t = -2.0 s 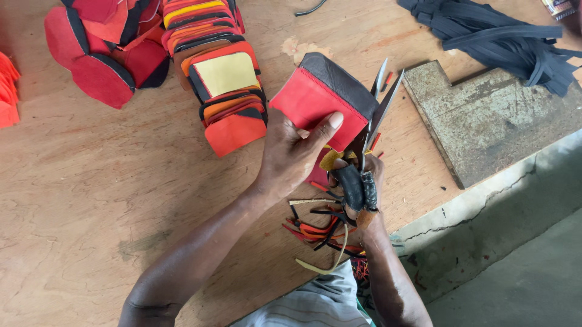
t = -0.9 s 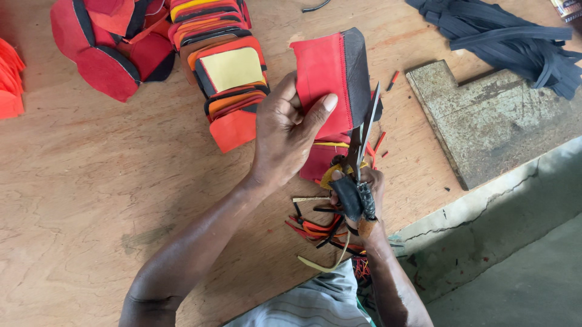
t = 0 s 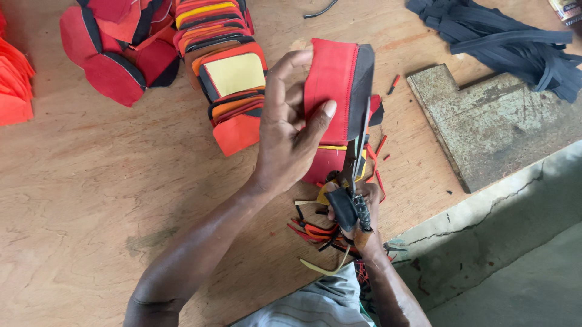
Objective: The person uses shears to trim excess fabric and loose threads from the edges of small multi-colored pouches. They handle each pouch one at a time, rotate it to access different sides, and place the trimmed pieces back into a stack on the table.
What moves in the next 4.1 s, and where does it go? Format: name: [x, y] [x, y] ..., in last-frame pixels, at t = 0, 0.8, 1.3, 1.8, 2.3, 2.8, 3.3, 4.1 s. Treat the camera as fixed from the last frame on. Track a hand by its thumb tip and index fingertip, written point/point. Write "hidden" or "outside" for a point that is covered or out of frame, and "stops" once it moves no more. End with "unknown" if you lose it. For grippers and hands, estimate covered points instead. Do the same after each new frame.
large metal shears with wrapped handles: [352, 166] [351, 169] [351, 170] [350, 170] [363, 165] [360, 168] [374, 158] [377, 156]
red pouch with long black edge: [338, 90] [338, 104] [342, 107] [341, 108] [350, 119] [350, 119] [358, 131] [354, 139]
left hand: [332, 101]/[309, 57] [348, 132]/[351, 81] [352, 135]/[356, 85] [351, 138]/[354, 88] [356, 147]/[362, 97] [357, 150]/[364, 98] [364, 162]/[376, 113] [361, 135]/[360, 122]
right hand: [337, 186]/[346, 182] [327, 182]/[326, 195] [328, 183]/[331, 191] [331, 186]/[330, 193] [336, 175]/[345, 181] [343, 181]/[341, 183] [342, 174]/[343, 182] [348, 166]/[345, 169]

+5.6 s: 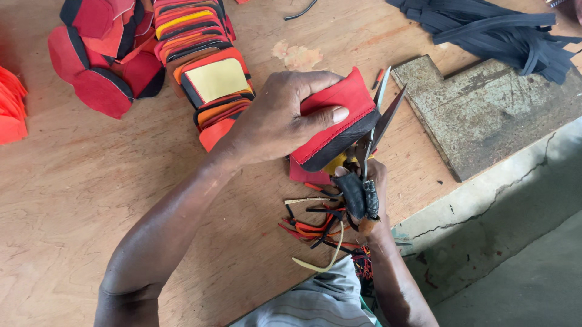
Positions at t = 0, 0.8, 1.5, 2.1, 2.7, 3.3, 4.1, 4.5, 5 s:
large metal shears with wrapped handles: [366, 152] [356, 156] [344, 163] [341, 169] [340, 166] [339, 170] [349, 175] [346, 167] [335, 160]
red pouch with long black edge: [335, 120] [321, 118] [314, 117] [312, 118] [308, 124] [308, 127] [315, 144] [331, 99] [307, 66]
left hand: [343, 117]/[344, 87] [331, 111]/[339, 91] [319, 116]/[320, 101] [332, 131]/[325, 93] [325, 120]/[323, 105] [327, 118]/[321, 107] [344, 141]/[335, 127] [318, 110]/[315, 78] [306, 98]/[296, 45]
right hand: [337, 168]/[340, 170] [333, 179]/[339, 192] [324, 185]/[326, 200] [321, 192]/[328, 196] [320, 186]/[326, 204] [319, 188]/[325, 205] [327, 197]/[342, 204] [326, 184]/[327, 192] [312, 183]/[318, 187]

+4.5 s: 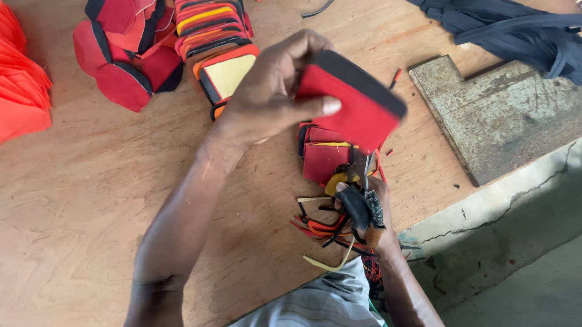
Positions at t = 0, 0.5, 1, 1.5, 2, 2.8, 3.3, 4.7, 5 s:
large metal shears with wrapped handles: [360, 167] [349, 159] [346, 156] [345, 158] [348, 160] [350, 162] [356, 158] stops
red pouch with long black edge: [350, 98] [328, 64] [329, 70] [332, 74] [336, 77] [338, 81] [346, 89] [344, 105] [343, 106]
left hand: [336, 108]/[335, 76] [324, 97]/[317, 42] [338, 106]/[336, 66] [341, 108]/[337, 69] [345, 111]/[342, 74] [345, 115]/[344, 77] [350, 122]/[350, 86] [353, 129]/[356, 85] [352, 129]/[354, 86]
right hand: [339, 183]/[340, 191] [325, 182]/[331, 186] [320, 175]/[329, 179] [317, 174]/[324, 180] [324, 178]/[331, 185] [343, 184]/[345, 177] [328, 175]/[336, 185] [336, 177]/[360, 167] [335, 173]/[357, 166]

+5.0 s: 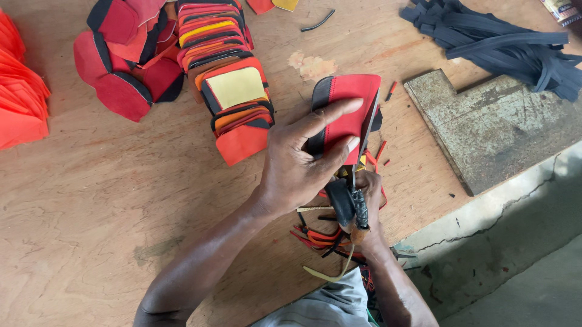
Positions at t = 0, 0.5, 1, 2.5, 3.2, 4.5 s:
large metal shears with wrapped handles: [354, 168] [347, 176] [368, 169] [405, 176] [405, 182] [401, 174]
red pouch with long black edge: [344, 118] [343, 125] [363, 142] [240, 138] stops
red pouch with dark gray end: [320, 171] [320, 171] [320, 171] [320, 171] [331, 165] [328, 144]
left hand: [352, 140]/[355, 99] [347, 137]/[351, 99] [362, 155]/[369, 117] [287, 155]/[290, 121] [324, 194]/[325, 160] [316, 167]/[314, 157]
right hand: [333, 182]/[354, 175] [323, 190]/[334, 196] [342, 191]/[363, 178] [386, 181]/[381, 182] [378, 189]/[379, 190] [374, 185]/[372, 180]

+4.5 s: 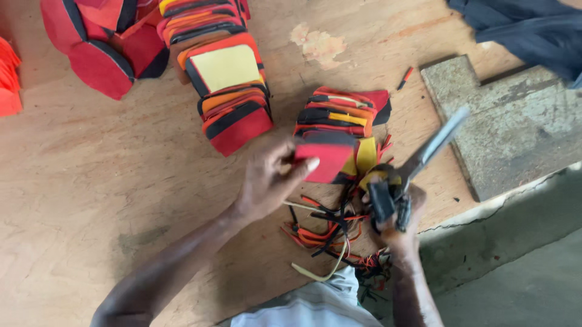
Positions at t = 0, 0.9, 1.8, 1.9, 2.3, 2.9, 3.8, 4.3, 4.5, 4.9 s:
large metal shears with wrapped handles: [406, 173] [340, 172] [340, 165] [340, 167] [342, 166] [341, 166] [350, 163] stops
red pouch with dark gray end: [325, 156] [308, 108] [299, 107] [300, 107] [302, 108] [304, 109] [313, 117] stops
left hand: [314, 164]/[312, 152] [340, 129]/[329, 105] [332, 125]/[324, 106] [331, 122]/[325, 106] [333, 126]/[324, 110] [333, 125]/[327, 110] [341, 136]/[336, 120] stops
right hand: [375, 182]/[374, 176] [317, 198]/[322, 197] [319, 190]/[341, 188] [318, 205]/[342, 183] [319, 197]/[347, 182] [319, 208]/[350, 182] [320, 181]/[331, 185] [326, 185]/[352, 175] [325, 192]/[355, 176] [326, 199]/[356, 177]

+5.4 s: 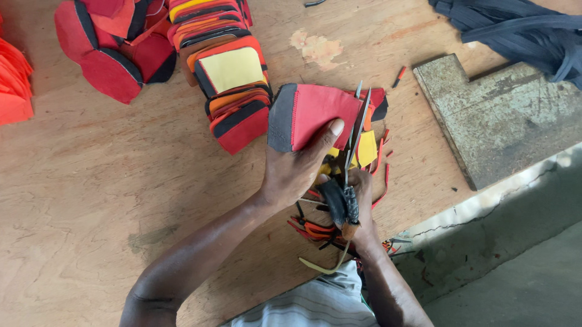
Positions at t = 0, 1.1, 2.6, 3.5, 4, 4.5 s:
large metal shears with wrapped handles: [346, 162] [361, 153] [356, 159] [354, 158] stops
red pouch with dark gray end: [315, 117] [324, 122] [330, 91] stops
left hand: [338, 126]/[325, 112] [346, 135]/[333, 110] [343, 126]/[327, 84] [342, 123]/[331, 84] stops
right hand: [326, 180]/[346, 174] [333, 167]/[333, 172] [327, 172]/[334, 178] [330, 180]/[342, 184] [329, 178]/[335, 184] [330, 177]/[334, 188]

